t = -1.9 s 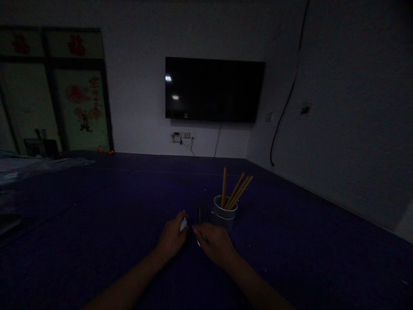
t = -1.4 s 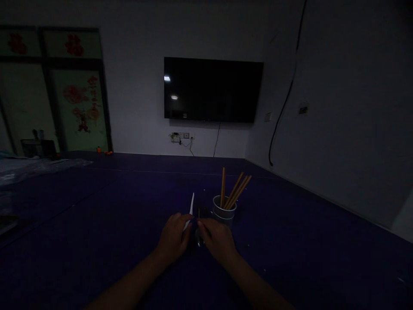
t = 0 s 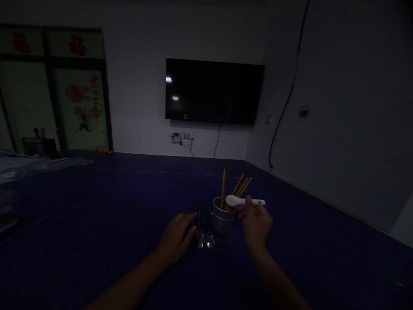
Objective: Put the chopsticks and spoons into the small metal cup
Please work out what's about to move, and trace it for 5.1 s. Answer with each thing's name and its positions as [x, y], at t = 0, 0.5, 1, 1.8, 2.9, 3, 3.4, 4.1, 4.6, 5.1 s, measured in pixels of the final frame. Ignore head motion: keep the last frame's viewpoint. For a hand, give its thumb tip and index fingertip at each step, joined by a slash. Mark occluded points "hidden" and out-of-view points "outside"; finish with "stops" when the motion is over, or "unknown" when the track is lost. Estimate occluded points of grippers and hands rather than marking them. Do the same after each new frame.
white ceramic spoon: [244, 201] [237, 206] [235, 208] stops
left hand: [194, 228]/[198, 216] [198, 230]/[201, 221] [199, 232]/[202, 225] [200, 235]/[202, 226] [200, 237]/[203, 230] [200, 237]/[203, 229] [199, 237]/[203, 230] [200, 237]/[203, 231] [201, 239]/[204, 237] [203, 246]/[200, 237]
right hand: [248, 196]/[242, 207] [238, 200]/[237, 213] [233, 202]/[233, 208] [235, 203]/[230, 208] [234, 202]/[233, 204] [233, 203]/[233, 204] [233, 204]/[234, 203] [233, 203]/[234, 203] [234, 203]/[232, 203] [201, 233]/[195, 228]

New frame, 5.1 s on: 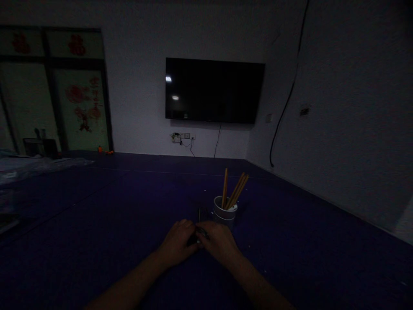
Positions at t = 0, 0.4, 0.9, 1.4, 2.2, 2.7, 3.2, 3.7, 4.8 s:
metal spoon: [199, 226] [199, 226] [199, 226] [200, 226] [199, 225] [194, 224] [196, 224] [194, 217] [190, 209]
left hand: [201, 246]/[198, 237] [199, 247]/[196, 239] [201, 245]/[195, 240] [201, 247]/[196, 240] [204, 243]/[197, 238] [200, 232]/[196, 238] [198, 226]/[198, 235] [195, 222]/[195, 230] [192, 223]/[194, 227]
right hand: [200, 233]/[193, 228] [199, 238]/[194, 233] [200, 238]/[196, 233] [199, 240]/[195, 230] [203, 240]/[194, 230] [197, 237]/[192, 230] [199, 236]/[190, 227] [198, 231]/[191, 222] [197, 235]/[190, 213]

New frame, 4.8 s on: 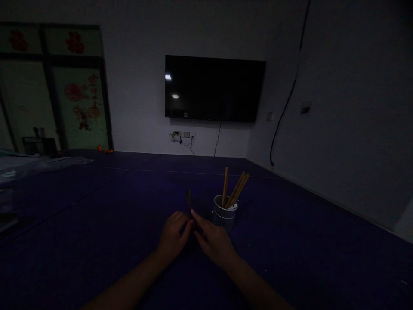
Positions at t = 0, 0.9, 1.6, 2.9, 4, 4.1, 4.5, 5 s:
metal spoon: [190, 208] [195, 223] [204, 227] [203, 230] [240, 205] [241, 203] [239, 204] [235, 205]
left hand: [192, 222]/[194, 227] [193, 229]/[195, 229] [196, 229]/[196, 228] [187, 231]/[198, 221] [189, 229]/[197, 221] stops
right hand: [197, 234]/[189, 212] [199, 229]/[193, 223] [202, 227]/[197, 222] [199, 231]/[197, 230] [240, 203]/[235, 205] [243, 201]/[239, 204] [242, 199]/[237, 204] [239, 200]/[235, 204]

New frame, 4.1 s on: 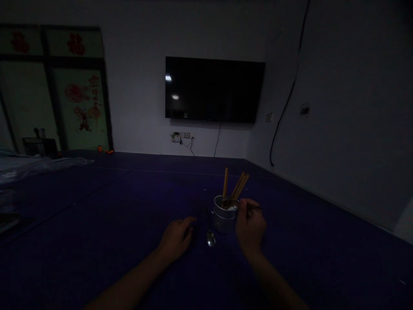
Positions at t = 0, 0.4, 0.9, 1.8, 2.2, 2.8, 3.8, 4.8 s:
metal spoon: [241, 203] [239, 205] [235, 205] [233, 206] [234, 206] [233, 206] hidden [231, 207]
left hand: [190, 229]/[197, 221] [191, 230]/[197, 222] [191, 232]/[197, 223] [192, 233]/[197, 228] [192, 233]/[198, 228] [193, 233]/[197, 230] [193, 233]/[197, 235] [193, 233]/[196, 238]
right hand: [243, 201]/[239, 204] [242, 200]/[237, 204] [239, 200]/[235, 204] [232, 204]/[230, 208] [231, 205]/[229, 208] [231, 205]/[230, 207] [219, 212]/[217, 206] [204, 234]/[203, 228]

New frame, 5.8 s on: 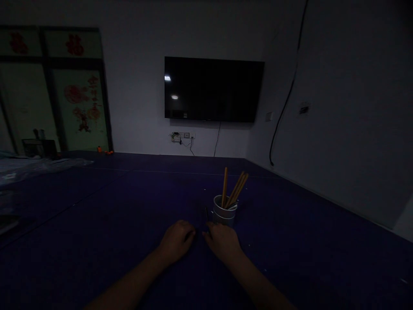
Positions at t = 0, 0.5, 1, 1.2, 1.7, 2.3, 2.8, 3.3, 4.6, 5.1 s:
metal spoon: [207, 220] [208, 221] [208, 221] [209, 221] [208, 220] [208, 220] [208, 220] [209, 221] [188, 218] [182, 211]
left hand: [193, 233]/[195, 238] [193, 234]/[195, 239] [192, 233]/[195, 239] [192, 233]/[195, 239] [192, 235]/[195, 239] [192, 234]/[194, 239] [192, 235]/[194, 240] [192, 235]/[195, 240] [195, 219]/[190, 234] [187, 214]/[190, 225]
right hand: [206, 233]/[207, 229] [204, 234]/[207, 229] [206, 233]/[207, 229] [207, 232]/[208, 230] [207, 231]/[207, 230] [206, 230]/[207, 234] [207, 231]/[207, 235] [208, 234]/[205, 237] [194, 237]/[187, 236] [192, 240]/[183, 232]

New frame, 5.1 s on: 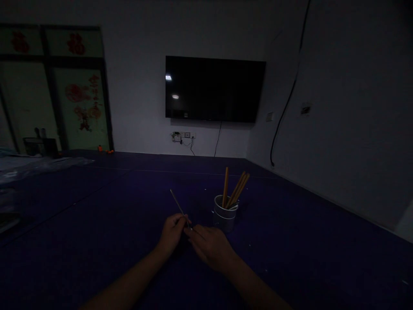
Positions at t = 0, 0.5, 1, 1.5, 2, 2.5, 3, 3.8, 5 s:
metal spoon: [182, 212] [181, 209] [195, 224] [237, 224] [249, 204] [242, 204] [239, 203] [233, 205] [230, 204]
left hand: [187, 214]/[190, 225] [182, 215]/[187, 216] [194, 231]/[200, 227] [192, 228]/[197, 220] [192, 228]/[197, 222] [193, 231]/[198, 225] [195, 233]/[200, 227] [196, 237]/[202, 233] [196, 238]/[201, 236]
right hand: [192, 240]/[183, 232] [195, 231]/[190, 217] [195, 236]/[189, 225] [229, 219]/[221, 210] [256, 203]/[242, 202] [243, 200]/[233, 202] [240, 200]/[230, 200] [232, 202]/[230, 208] [226, 204]/[228, 210]

